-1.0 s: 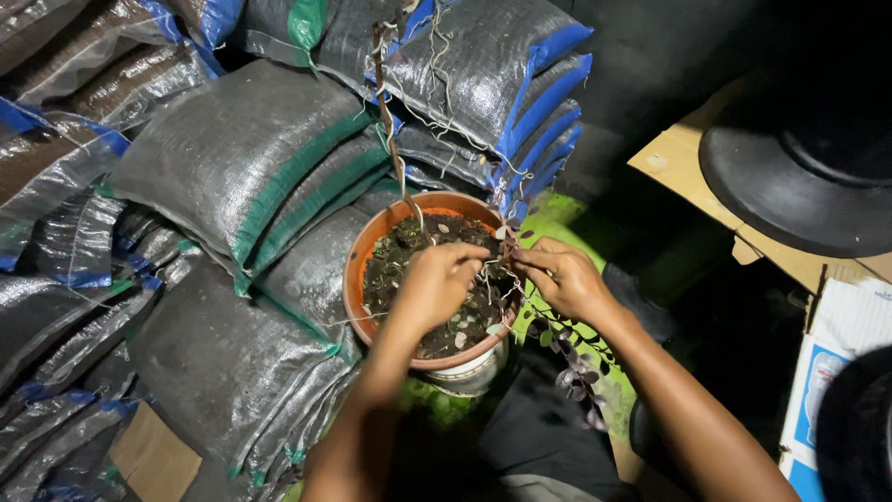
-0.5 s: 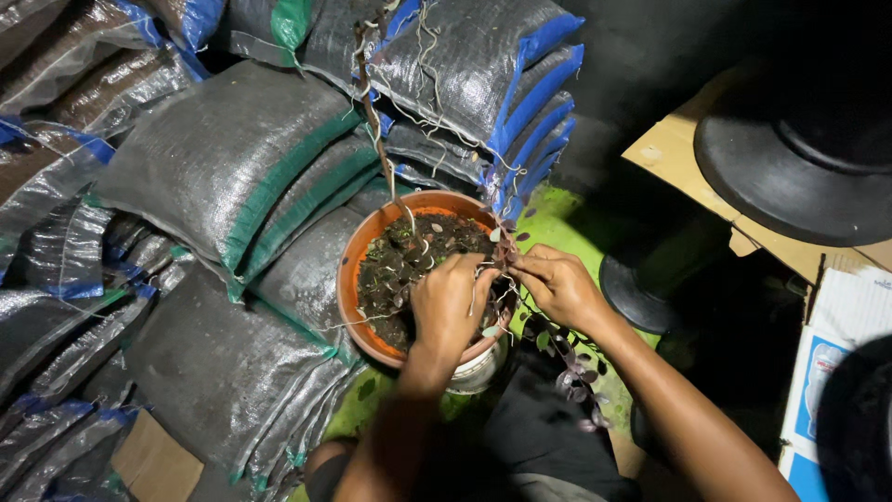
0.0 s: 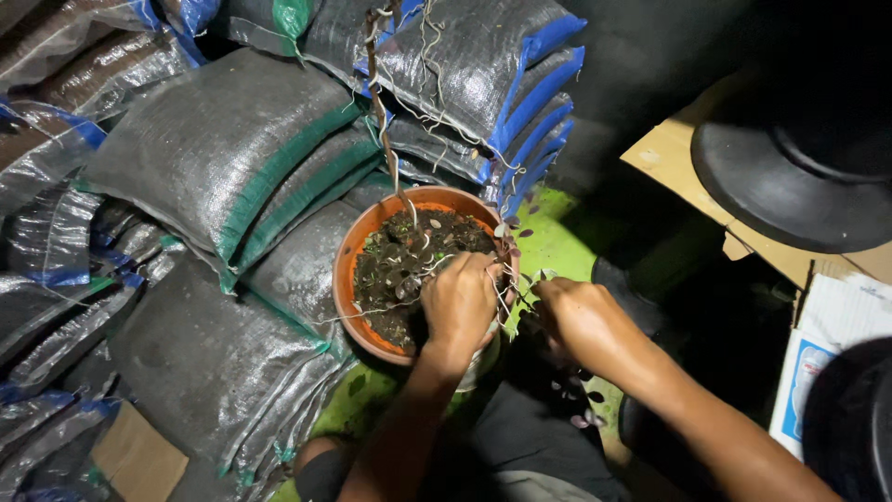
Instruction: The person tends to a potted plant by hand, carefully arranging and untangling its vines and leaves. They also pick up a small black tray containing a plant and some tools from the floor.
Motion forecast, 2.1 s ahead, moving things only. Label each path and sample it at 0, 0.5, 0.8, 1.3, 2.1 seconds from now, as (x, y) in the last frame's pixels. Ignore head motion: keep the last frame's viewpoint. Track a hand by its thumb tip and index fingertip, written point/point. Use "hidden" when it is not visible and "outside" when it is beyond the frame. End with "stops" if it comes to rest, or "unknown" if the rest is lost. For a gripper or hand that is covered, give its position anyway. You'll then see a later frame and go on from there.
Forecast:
thin pale plant-training wire: (513, 290) (504, 275) (493, 254) (498, 247) (486, 231)
left hand: (498, 266)/(492, 266) (483, 289)/(482, 289) (498, 274)/(495, 271) (506, 266)/(495, 265) (508, 271)/(497, 274)
right hand: (549, 326)/(543, 310) (507, 234)/(511, 237) (471, 197)/(478, 205) (492, 217)/(496, 206) (478, 207)/(477, 194)

